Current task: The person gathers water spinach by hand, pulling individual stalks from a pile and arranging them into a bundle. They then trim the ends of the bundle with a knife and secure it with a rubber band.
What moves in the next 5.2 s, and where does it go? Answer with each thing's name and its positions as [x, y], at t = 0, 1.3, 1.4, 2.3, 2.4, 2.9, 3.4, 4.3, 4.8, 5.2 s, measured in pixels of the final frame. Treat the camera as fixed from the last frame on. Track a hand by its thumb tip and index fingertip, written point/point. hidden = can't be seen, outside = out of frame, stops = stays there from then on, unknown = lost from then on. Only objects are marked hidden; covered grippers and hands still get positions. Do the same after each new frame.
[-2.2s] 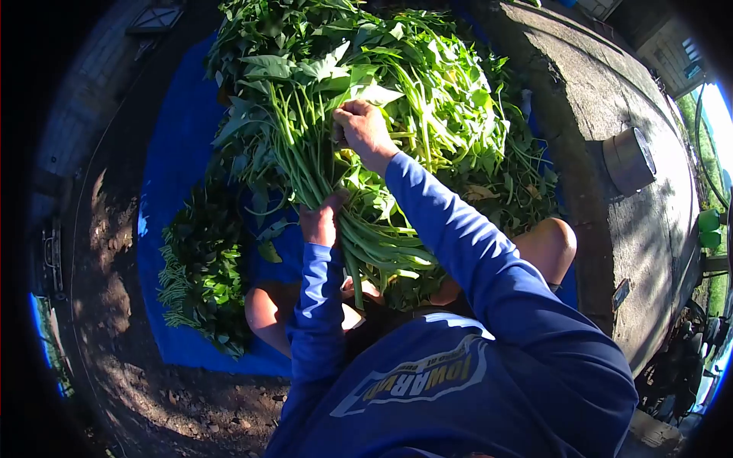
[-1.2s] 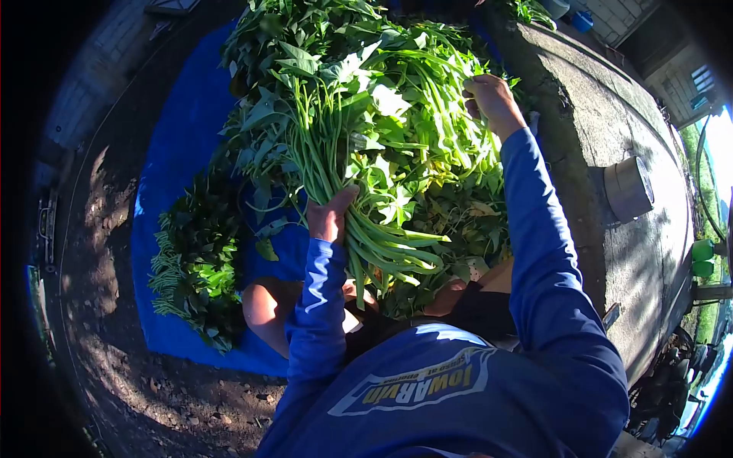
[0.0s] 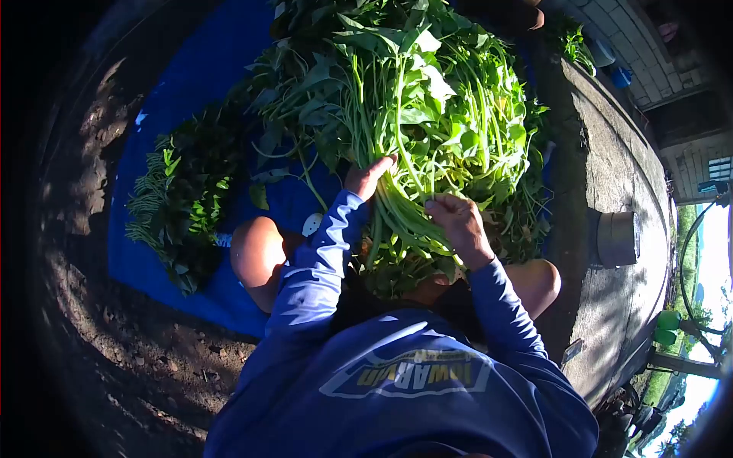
bundle of water spinach: [376, 143] [387, 143] [395, 141] [368, 138] [371, 144] [361, 126] [355, 115] [354, 111] [364, 127] [381, 138]
single water spinach stalk: hidden hidden hidden hidden hidden hidden [496, 122] [613, 74] [565, 37] [400, 108]
small leaf with curved stem: hidden hidden hidden [556, 193] [517, 203] [460, 246] hidden hidden hidden hidden
left hand: [389, 159]/[394, 160] [391, 151]/[394, 152] [405, 152]/[404, 153] [372, 154]/[377, 140] [379, 145]/[382, 138] [373, 140]/[371, 134] [363, 123]/[363, 125] [369, 131]/[362, 119] [381, 138]/[374, 131] [397, 156]/[396, 160]
right hand: [429, 204]/[427, 202] [478, 185]/[486, 160] [453, 171]/[464, 139] [556, 195]/[547, 194] [515, 203]/[505, 190] [472, 247]/[477, 238] [502, 158]/[504, 153] [631, 100]/[619, 96] [559, 116]/[568, 100] [414, 174]/[415, 161]

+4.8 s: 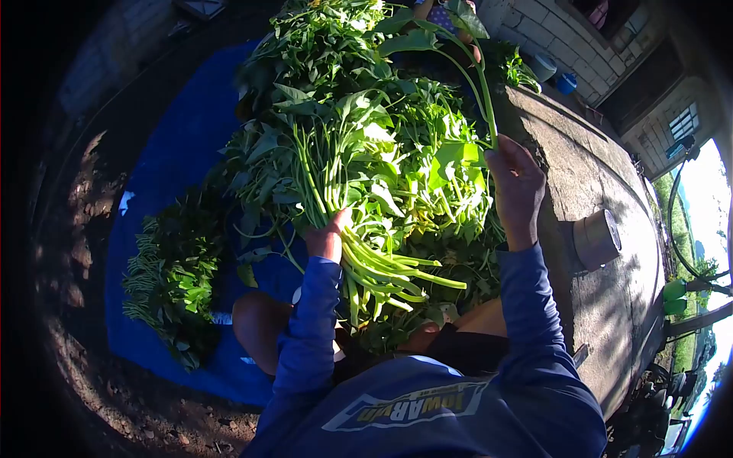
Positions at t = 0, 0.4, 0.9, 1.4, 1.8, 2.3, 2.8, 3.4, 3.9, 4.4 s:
bundle of water spinach: [329, 204] [345, 211] [340, 216] [343, 230] [325, 216] [319, 217] [291, 208] [333, 196] [313, 199] [320, 197]
single water spinach stalk: [481, 80] [356, 182] hidden hidden hidden hidden hidden hidden hidden hidden
pointed leaf with thin stem: hidden hidden hidden hidden hidden hidden [404, 300] [511, 282] hidden hidden
left hand: [345, 212]/[338, 206] [361, 225]/[362, 228] [356, 228]/[355, 227] [364, 235]/[363, 232] [346, 218]/[341, 202] [354, 223]/[329, 197] [319, 211]/[313, 195] [342, 190]/[360, 187] [344, 201]/[334, 173] [343, 199]/[334, 181]
right hand: [489, 156]/[495, 139] [377, 239]/[378, 227] [368, 241]/[368, 232] [360, 121]/[361, 120] [435, 299]/[430, 283] [440, 316]/[435, 318] [460, 340]/[459, 335] [507, 331]/[487, 330] [437, 316]/[425, 324] [425, 350]/[427, 347]

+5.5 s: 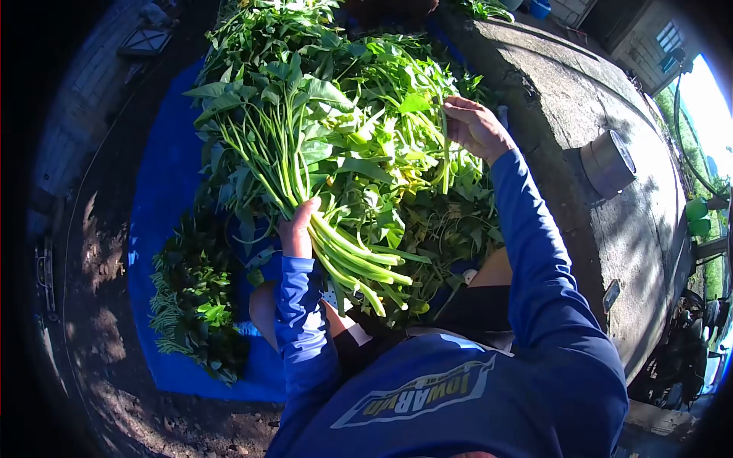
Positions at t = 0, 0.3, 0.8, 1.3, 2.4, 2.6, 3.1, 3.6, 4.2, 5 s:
bundle of water spinach: [293, 192] [297, 195] [318, 190] [353, 88] [439, 299] [434, 294] [421, 324] [422, 322] [426, 327] [431, 327]
broad leaf with thin stem: hidden hidden hidden hidden [357, 241] [351, 237] [362, 267] [362, 267] [362, 267] [425, 231]
left hand: [311, 203]/[313, 201] [314, 206]/[315, 201] [343, 203]/[330, 192] [328, 147]/[304, 111] [417, 302]/[422, 289] [414, 301]/[416, 287] [373, 316]/[365, 307] [404, 330]/[396, 303] [382, 299]/[378, 286] [395, 298]/[388, 289]
right hand: [447, 105]/[439, 100] [442, 124]/[439, 118] [360, 204]/[351, 184] [437, 231]/[429, 215] [448, 276]/[446, 270] [432, 287]/[431, 276] [442, 339]/[431, 324] [427, 352]/[415, 338] [413, 318]/[407, 296] [444, 327]/[444, 304]

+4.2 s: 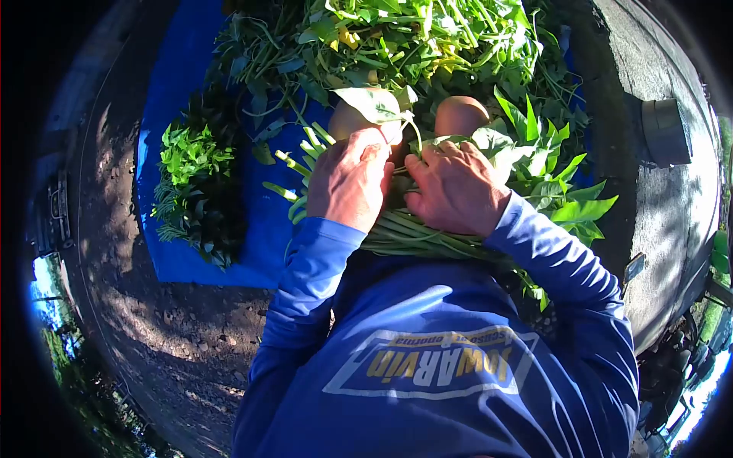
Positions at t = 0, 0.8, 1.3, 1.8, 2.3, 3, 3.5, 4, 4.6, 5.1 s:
bundle of water spinach: [435, 218] [442, 219] [431, 221] [434, 219] [423, 217] [432, 219] [464, 226] [450, 226] [454, 227] [468, 219]
broad leaf with thin stem: [384, 109] [444, 79] [428, 109] [413, 139] [360, 80] hidden hidden hidden hidden hidden
left hand: [386, 170]/[383, 151] [403, 172]/[396, 159] [369, 132]/[365, 117] [364, 143]/[365, 139] [319, 125]/[323, 123] [410, 111]/[373, 108] [477, 222]/[459, 206] [448, 195]/[448, 193] [463, 209]/[460, 208] [465, 211]/[460, 197]
right hand: [421, 202]/[420, 172] [459, 223]/[465, 192] [459, 227]/[459, 191] [464, 224]/[462, 189] [460, 218]/[461, 196] [456, 222]/[465, 194] [510, 194]/[528, 142] [481, 269]/[482, 213] [482, 259]/[487, 245] [472, 250]/[470, 236]

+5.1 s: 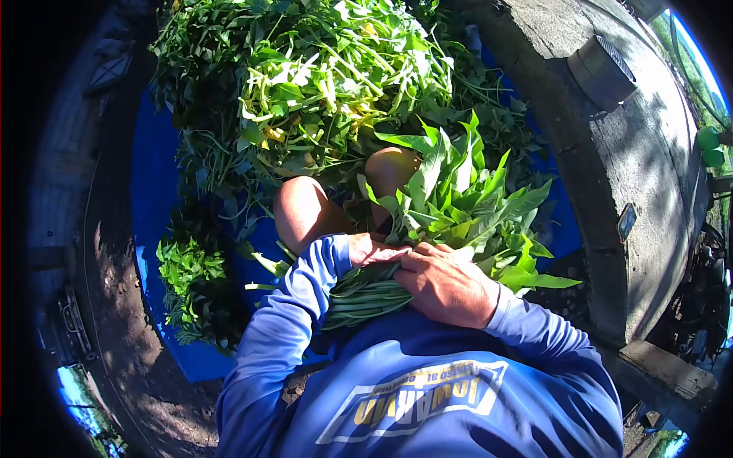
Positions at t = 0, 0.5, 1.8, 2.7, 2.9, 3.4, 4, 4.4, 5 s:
bundle of water spinach: [407, 263] [362, 236] [355, 250] [391, 250] [387, 257] [394, 266] [407, 271] [374, 283] [382, 259]
left hand: [404, 257]/[400, 244] [375, 210]/[368, 200] [336, 240]/[333, 191] [365, 255]/[356, 225] [359, 249]/[361, 225] [347, 259]/[351, 240] [393, 299]/[388, 262] [307, 312]/[295, 288] [277, 264]/[286, 241]
right hand: [413, 290]/[410, 278] [390, 269]/[378, 242] [404, 231]/[360, 177] [449, 224]/[420, 149] [389, 253]/[363, 182] [433, 243]/[391, 215] [568, 212]/[567, 179] [340, 322]/[322, 270] [345, 277]/[329, 246]

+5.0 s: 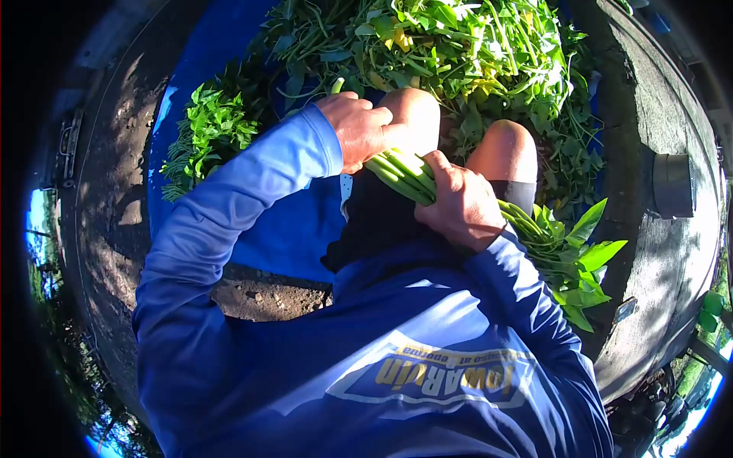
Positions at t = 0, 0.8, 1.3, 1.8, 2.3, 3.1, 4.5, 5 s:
bundle of water spinach: [475, 208] [488, 156] outside [494, 236] [467, 230] [475, 223] [469, 227] [479, 224]
left hand: [356, 154]/[386, 136] [482, 159]/[479, 76] [668, 142]/outside [510, 257]/[521, 226] [486, 239]/[485, 201] [489, 242]/[487, 197] [477, 240]/[488, 201] [491, 239]/[491, 210]
right hand: [428, 204]/[431, 166] [476, 190]/[464, 127] [420, 203]/[494, 11] [562, 229]/[552, 225] [562, 225]/[565, 208] [533, 226]/[534, 214] [533, 234]/[534, 228] [537, 222]/[540, 209]

